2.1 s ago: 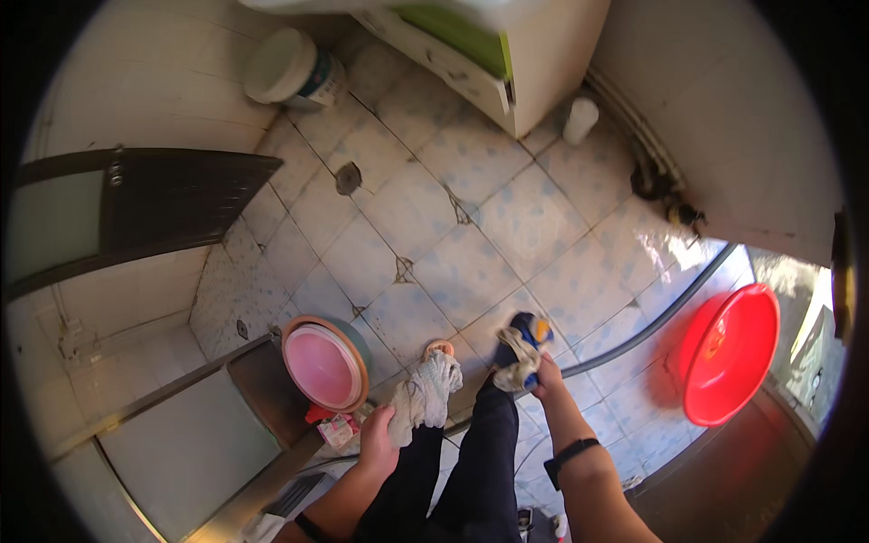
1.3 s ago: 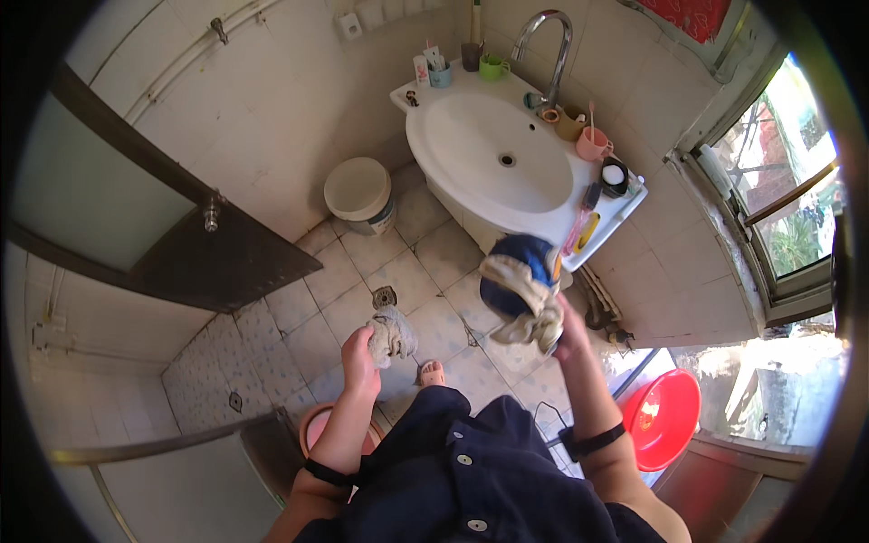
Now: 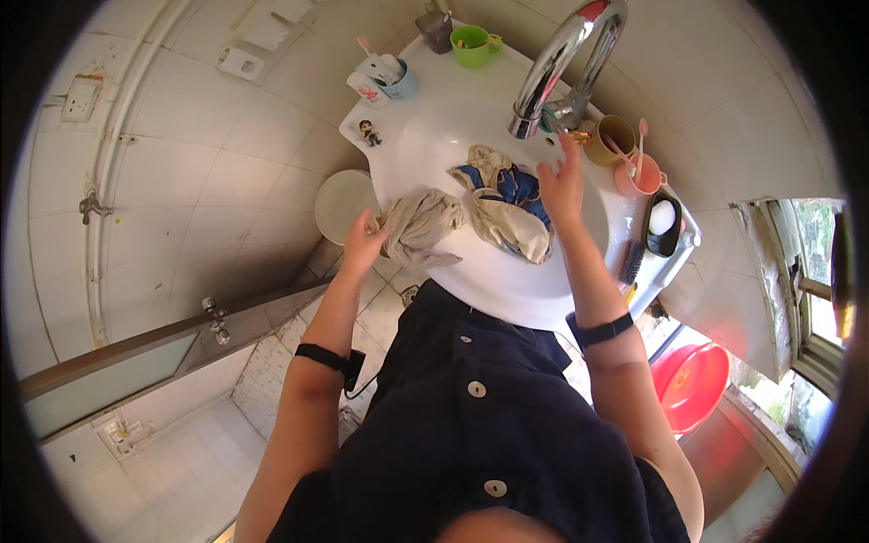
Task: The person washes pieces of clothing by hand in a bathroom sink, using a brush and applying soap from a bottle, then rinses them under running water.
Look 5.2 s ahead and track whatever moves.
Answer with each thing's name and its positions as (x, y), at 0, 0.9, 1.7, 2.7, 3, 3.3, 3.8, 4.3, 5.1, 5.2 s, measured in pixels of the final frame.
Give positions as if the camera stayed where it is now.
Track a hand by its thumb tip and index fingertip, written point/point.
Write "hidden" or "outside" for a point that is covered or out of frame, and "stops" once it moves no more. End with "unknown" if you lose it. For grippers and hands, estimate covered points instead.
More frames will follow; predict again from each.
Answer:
blue and cream cloth: (506, 201) (506, 201) (516, 204) (513, 197) (509, 201) (495, 227) (509, 200) (504, 211) (508, 210) (506, 223)
beige rag: (421, 225) (421, 217) (401, 174) (422, 168) stops
left hand: (385, 237)/(373, 220) (522, 133)/(534, 136) (403, 189)/(401, 169) (503, 197)/(510, 214) (490, 191)/(499, 183) (481, 213)/(485, 210) (495, 172)/(504, 186) (484, 167)/(498, 169) (515, 178)/(513, 175) (518, 206)/(516, 184)
right hand: (541, 174)/(559, 147) (528, 160)/(521, 156) (506, 251)/(503, 232) (513, 189)/(515, 190) (534, 227)/(529, 228) (518, 185)/(529, 178) (530, 180)/(530, 183) (502, 215)/(508, 206) (528, 209)/(542, 201) (531, 210)/(551, 201)

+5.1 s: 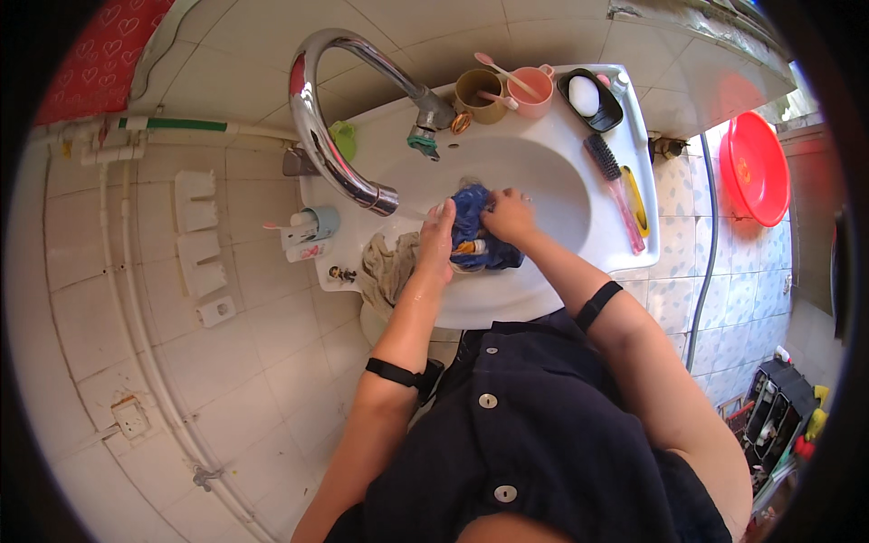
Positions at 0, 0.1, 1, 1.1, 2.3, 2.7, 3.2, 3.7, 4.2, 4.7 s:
blue and cream cloth: (475, 231) (483, 241) (479, 234) (484, 232) (453, 239) (478, 238) (471, 258) (477, 247) (488, 220) (499, 227)
left hand: (451, 206)/(452, 202) (474, 223)/(459, 206) (454, 214)/(477, 211) (439, 217)/(458, 213) (425, 229)/(419, 206) (459, 235)/(470, 237) (451, 215)/(469, 205) (464, 220)/(467, 219) (427, 212)/(454, 213) (441, 208)/(455, 205)
right hand: (490, 209)/(495, 190) (494, 207)/(501, 182) (478, 193)/(481, 197) (430, 233)/(436, 233) (455, 225)/(456, 228) (469, 214)/(477, 194) (446, 220)/(452, 214) (479, 217)/(496, 202) (436, 219)/(440, 218) (463, 206)/(463, 204)

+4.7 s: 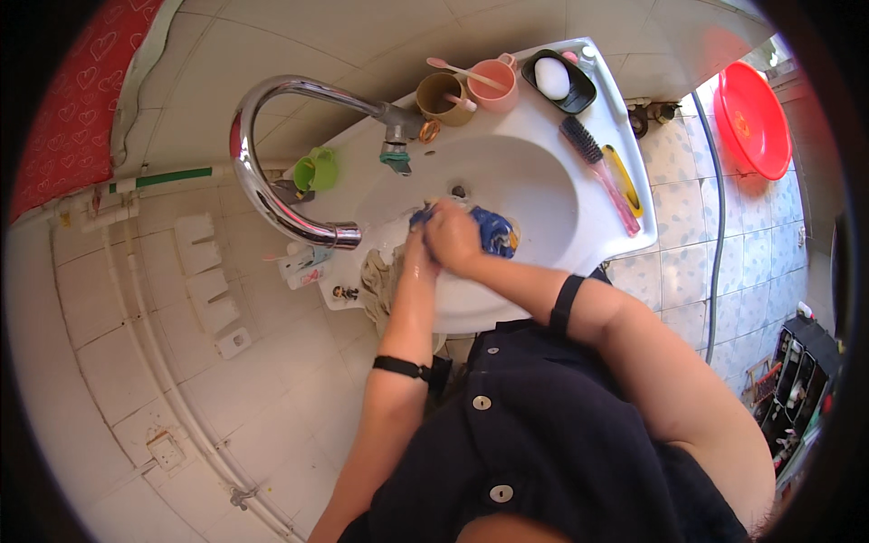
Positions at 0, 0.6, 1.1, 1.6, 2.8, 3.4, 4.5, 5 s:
blue and cream cloth: (479, 228) (472, 208) (407, 232) (408, 247) (432, 237) (428, 233) (502, 264) (425, 282)
beige rag: (379, 282) (379, 282) (379, 282) (379, 282) (379, 282) (379, 282) (382, 292) (346, 318)
left hand: (420, 219)/(434, 213) (421, 216)/(452, 215) (389, 229)/(388, 218) (383, 262)/(368, 240) (397, 237)/(422, 225) (408, 220)/(426, 208) (400, 319)/(369, 303) (362, 332)/(341, 316)
right hand: (436, 216)/(437, 214) (426, 222)/(424, 213) (420, 221)/(425, 205) (407, 230)/(406, 206) (434, 214)/(420, 211) (438, 235)/(423, 223) (501, 307)/(482, 282) (448, 331)/(428, 324)

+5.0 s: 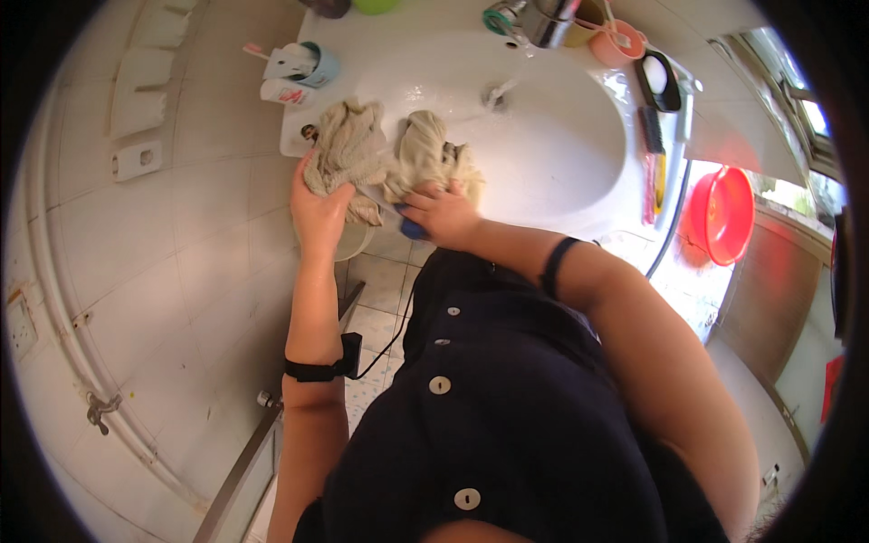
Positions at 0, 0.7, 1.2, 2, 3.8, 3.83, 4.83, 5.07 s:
blue and cream cloth: (429, 166) (531, 151) (533, 96) (481, 121) (492, 115) (496, 117) (519, 125) (504, 120)
beige rag: (348, 152) (397, 170) (426, 151) (403, 148) stops
left hand: (347, 183)/(323, 154) (401, 222)/(374, 175) (445, 189)/(424, 144) (462, 96)/(466, 90) (497, 108)/(492, 96) (497, 113)/(492, 97) (451, 106)/(472, 99) (477, 116)/(470, 108)
right hand: (428, 230)/(407, 213) (513, 193)/(503, 175) (522, 114)/(521, 100) (505, 105)/(518, 101) (509, 117)/(517, 114) (510, 114)/(515, 111) (465, 116)/(470, 114) (520, 90)/(529, 88)

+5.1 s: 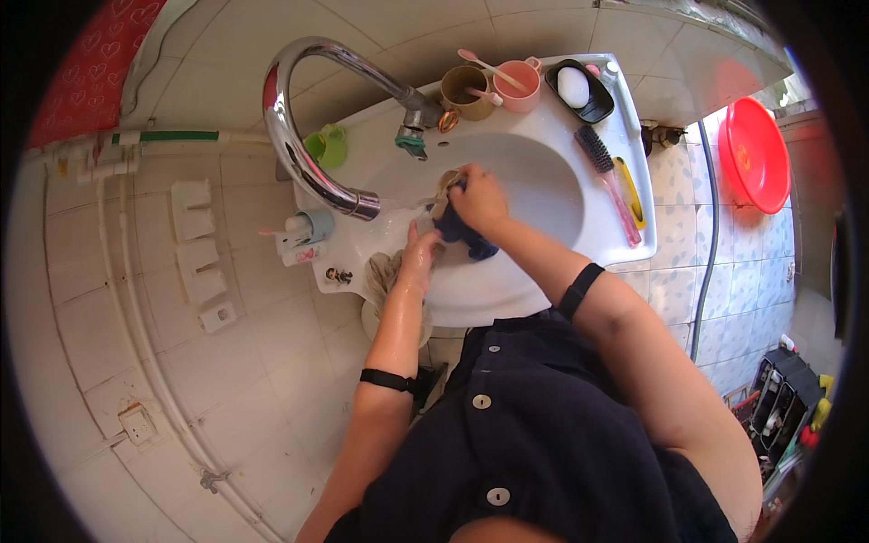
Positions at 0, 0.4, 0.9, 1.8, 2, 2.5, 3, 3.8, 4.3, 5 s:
blue and cream cloth: (459, 217) (441, 211) (443, 240) (443, 231) (440, 240) (455, 220) (446, 232) (456, 245) (473, 258) (469, 234)
left hand: (433, 227)/(433, 217) (427, 236)/(429, 219) (416, 218)/(453, 206) (422, 225)/(442, 218) (411, 229)/(432, 221) (421, 243)/(444, 227) (416, 218)/(425, 204) (447, 233)/(432, 237) (522, 293)/(516, 293) (443, 231)/(452, 220)
right hand: (456, 187)/(467, 176) (439, 237)/(448, 186) (414, 307)/(405, 282) (418, 247)/(416, 227) (403, 297)/(398, 272) (456, 180)/(440, 190) (446, 216)/(453, 193) (455, 209)/(448, 218) (443, 267)/(451, 266) (484, 231)/(484, 221)

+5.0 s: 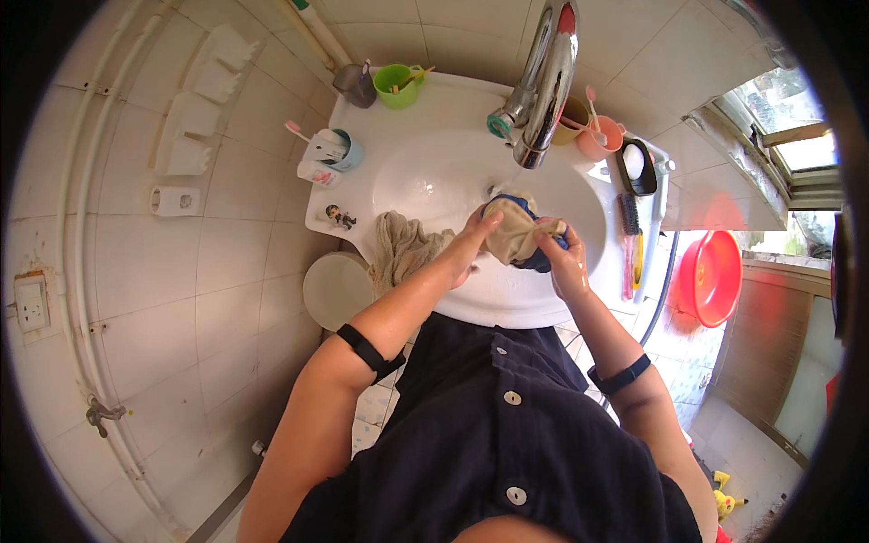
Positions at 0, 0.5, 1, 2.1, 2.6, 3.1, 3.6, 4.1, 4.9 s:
blue and cream cloth: (519, 231) (563, 252) (580, 263) (564, 266) (680, 341) (644, 242) (609, 241) (639, 248) (650, 220)
pink hairbrush and yellow comb: (631, 244) (631, 244) (631, 244) (631, 244) (617, 233) (580, 236) (470, 265) (584, 235) (588, 180)
black soap dish with white soap: (637, 166) (637, 166) (637, 166) (637, 166) (637, 166) (637, 166) (637, 166) (637, 166) (621, 194)
left hand: (502, 217)/(495, 212) (556, 271)/(553, 240) (577, 331)/(576, 323) (586, 344)/(604, 344) (626, 260)/(603, 231) (565, 262)/(562, 254) (473, 287)/(465, 296) (566, 254)/(568, 242) (587, 206)/(578, 196)
right hand: (540, 234)/(539, 226) (604, 226)/(585, 212) (528, 257)/(534, 252) (610, 285)/(587, 270) (686, 351)/(682, 335) (650, 265)/(661, 234) (604, 264)/(600, 245) (631, 265)/(635, 247) (653, 243)/(654, 214)

